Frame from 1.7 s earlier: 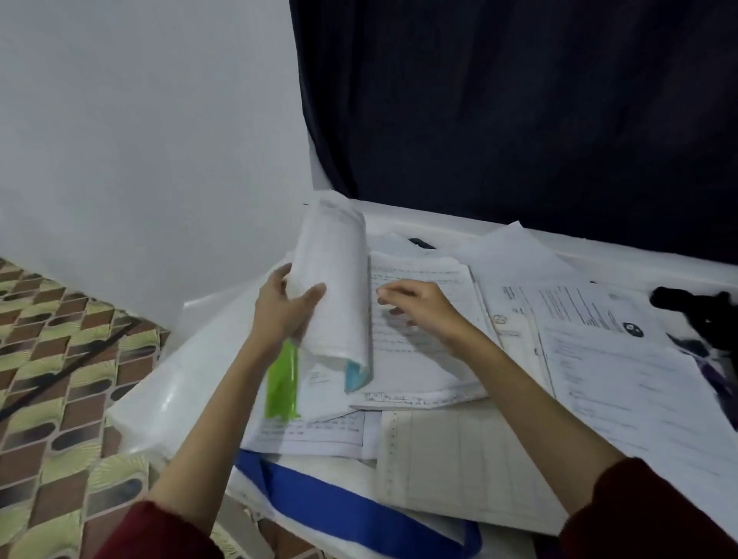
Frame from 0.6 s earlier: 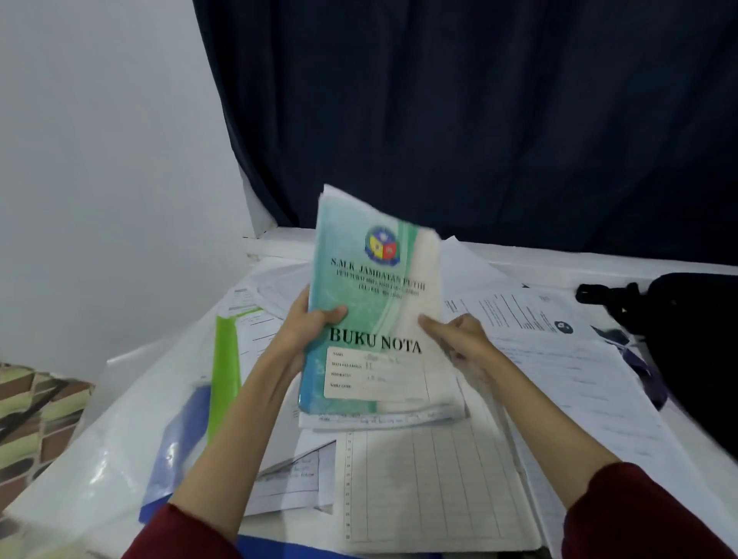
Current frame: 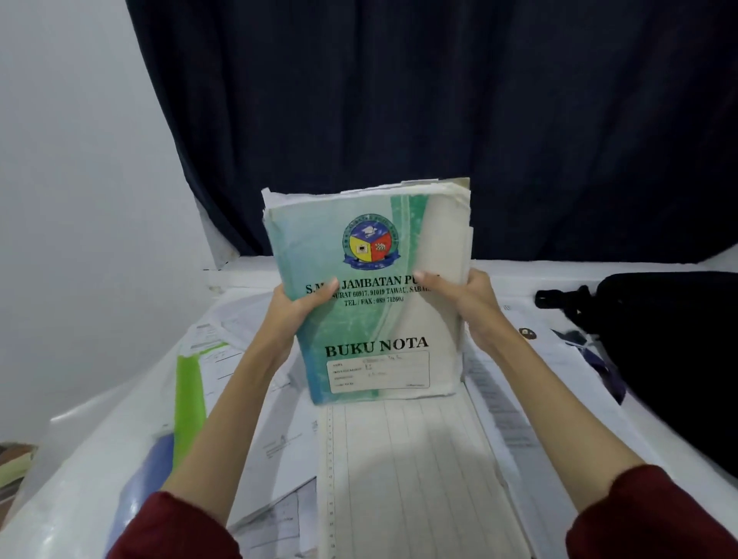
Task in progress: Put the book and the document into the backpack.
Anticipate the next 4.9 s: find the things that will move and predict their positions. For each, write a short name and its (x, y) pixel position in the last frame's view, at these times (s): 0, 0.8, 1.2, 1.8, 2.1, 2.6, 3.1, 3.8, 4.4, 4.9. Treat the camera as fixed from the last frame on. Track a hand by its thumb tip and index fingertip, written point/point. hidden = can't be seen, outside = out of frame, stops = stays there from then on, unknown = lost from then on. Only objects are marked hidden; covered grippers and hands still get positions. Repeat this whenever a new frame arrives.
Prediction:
green BUKU NOTA notebook with loose pages: (375, 294) (375, 302) (376, 301) (377, 296) (422, 285) outside outside outside outside outside
black backpack: (675, 352) (675, 352) (675, 352) (675, 352) (675, 352) (675, 352) (675, 352) outside outside outside
left hand: (348, 284)/(334, 275) (344, 282)/(338, 265) (351, 295)/(339, 282) (352, 319)/(340, 316) (394, 293)/(381, 290) (697, 290)/(688, 267) outside (710, 242)/(701, 258) outside outside
right hand: (415, 273)/(423, 270) (412, 261)/(422, 265) (415, 269)/(425, 278) (423, 296)/(424, 289) (469, 288)/(477, 270) outside outside outside outside outside

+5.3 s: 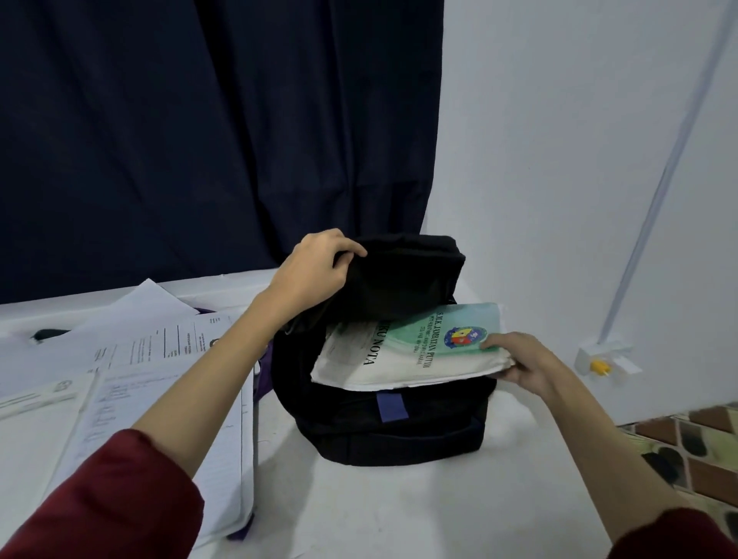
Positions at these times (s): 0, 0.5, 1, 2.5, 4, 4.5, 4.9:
green BUKU NOTA notebook with loose pages: (413, 347) (405, 338) (394, 333) (381, 342) hidden hidden hidden
blue-green BUKU NOTA notebook: (75, 426) (75, 426) (75, 426) (75, 426) outside outside (28, 483)
black backpack: (381, 352) (383, 338) (386, 334) (391, 355) (448, 337) stops
left hand: (347, 248)/(366, 248) (343, 209)/(361, 202) (340, 196)/(358, 190) (321, 233)/(337, 227) outside (148, 458)/(189, 409) (103, 443)/(79, 417)
right hand: (477, 349)/(480, 344) (423, 357)/(442, 348) (389, 365)/(400, 351) (430, 331)/(449, 326) outside/(2, 439) (148, 414)/(170, 398) (219, 421)/(245, 429)

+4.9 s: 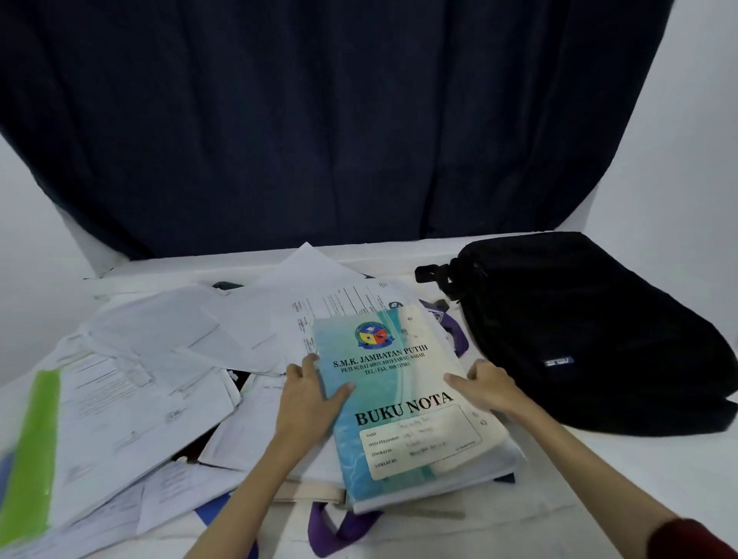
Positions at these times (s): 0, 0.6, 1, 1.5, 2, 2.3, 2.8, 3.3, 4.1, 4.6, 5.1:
blue-green BUKU NOTA notebook: (406, 403) (393, 298) (339, 235) (322, 211) (309, 222) (301, 229) (299, 236) (305, 232) (303, 239) (309, 241) (477, 253)
left hand: (353, 383)/(319, 358) (353, 307)/(355, 275) (310, 250)/(309, 230) (311, 239)/(305, 227) (305, 253)/(302, 246) (296, 265)/(295, 257) (295, 270)/(294, 262) (282, 219)/(288, 222) (295, 266)/(294, 261) (302, 259)/(295, 252) (419, 248)/(415, 233)
right hand: (445, 375)/(469, 386) (435, 303)/(447, 303) (390, 243)/(391, 237) (374, 215)/(377, 214) (355, 217)/(381, 208) (365, 211)/(370, 214) (384, 237)/(363, 251) (398, 201)/(373, 211) (370, 273)/(371, 247) (392, 245)/(417, 217) (510, 294)/(512, 253)

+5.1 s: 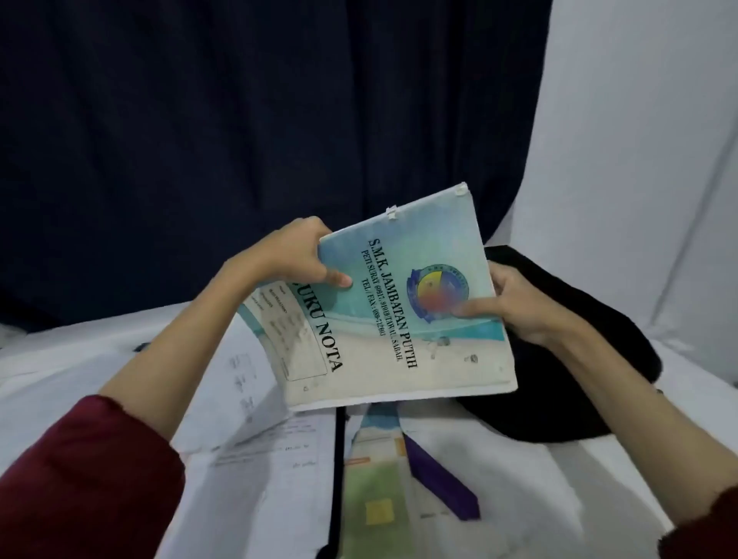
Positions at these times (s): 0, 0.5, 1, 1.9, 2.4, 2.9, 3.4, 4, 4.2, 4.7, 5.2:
blue-green BUKU NOTA notebook: (386, 309) (606, 300) (596, 288) (656, 312) (648, 326) (604, 329) (545, 311) (519, 314) (516, 318) (513, 314) (500, 320)
black backpack: (559, 357) (559, 357) (527, 373) (510, 354) (481, 316) (486, 313) (502, 326) (502, 329) (500, 332) (497, 333) (494, 336)
left hand: (350, 287)/(343, 272) (578, 364)/(564, 347) (484, 341)/(477, 331) (493, 245)/(503, 254) (473, 229)/(485, 206) (477, 196)/(486, 168) (522, 184)/(538, 156) (510, 185)/(528, 158) (510, 188)/(527, 161) stops
right hand: (446, 324)/(442, 281) (684, 325)/(660, 291) (670, 302)/(640, 273) outside/(679, 291) outside/(681, 297) (689, 328)/(639, 306) (566, 318)/(566, 306) (529, 336)/(551, 325) (525, 331)/(529, 330) (516, 325)/(518, 333) (529, 339)/(534, 333)

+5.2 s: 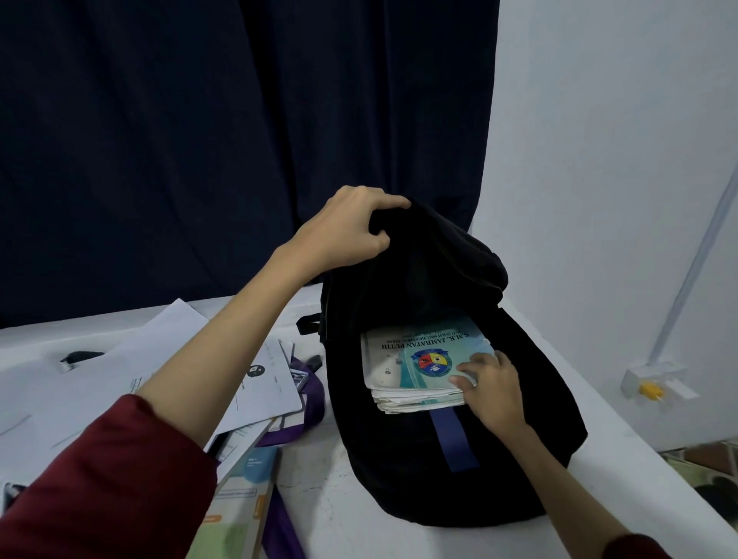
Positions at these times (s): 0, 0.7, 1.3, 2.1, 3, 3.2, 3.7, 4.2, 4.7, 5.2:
black backpack: (444, 369) (441, 369) (444, 352) stops
stack of white printed documents: (179, 375) (179, 375) (179, 375) (123, 400) (112, 397) (109, 397) (99, 415) (65, 360) (7, 328) (25, 330)
left hand: (383, 228)/(412, 196) (378, 233)/(406, 201) (303, 385)/(316, 371) (57, 402)/(58, 387) (80, 360)/(79, 362) (74, 358)/(74, 375) (73, 377)/(51, 389) (33, 346)/(53, 330) outside (8, 332)/(13, 321)
right hand: (450, 385)/(461, 378) (446, 373)/(470, 357) (369, 354)/(372, 349) (180, 416)/(199, 385) (196, 320)/(194, 304) (194, 338)/(209, 311) (185, 368)/(215, 355) (136, 333)/(150, 333) (82, 295)/(90, 293) (112, 323)/(123, 320)

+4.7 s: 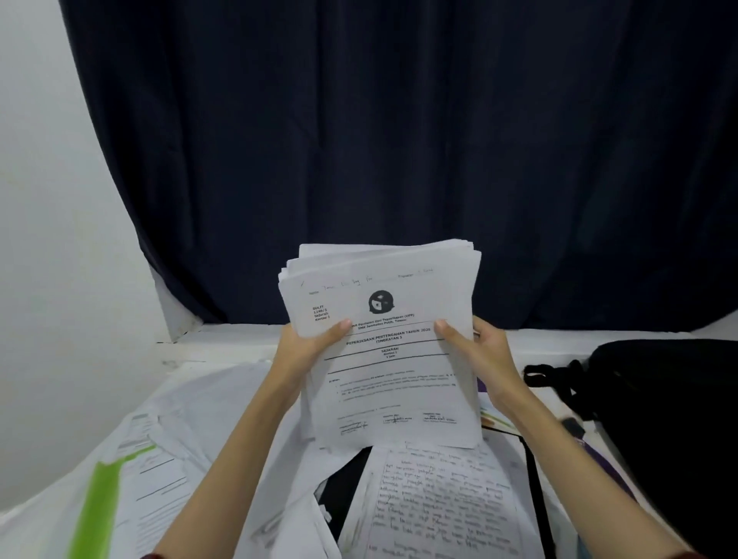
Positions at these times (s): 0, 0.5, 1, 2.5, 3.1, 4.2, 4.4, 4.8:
stack of white printed documents: (386, 346) (382, 347) (294, 377) (309, 326) (438, 332) (449, 364) (454, 341) (447, 353)
left hand: (356, 323)/(344, 307) (354, 345)/(346, 333) (262, 367)/(256, 361) (270, 347)/(268, 316) (381, 315)/(375, 303) (405, 268)/(384, 264) (408, 248)/(390, 248) (403, 306)/(394, 306)
right hand: (439, 320)/(438, 318) (440, 352)/(441, 350) (356, 342)/(351, 336) (352, 339)/(352, 323) (474, 325)/(488, 307) (505, 316)/(505, 312) (509, 301)/(519, 295) (503, 332)/(519, 324)

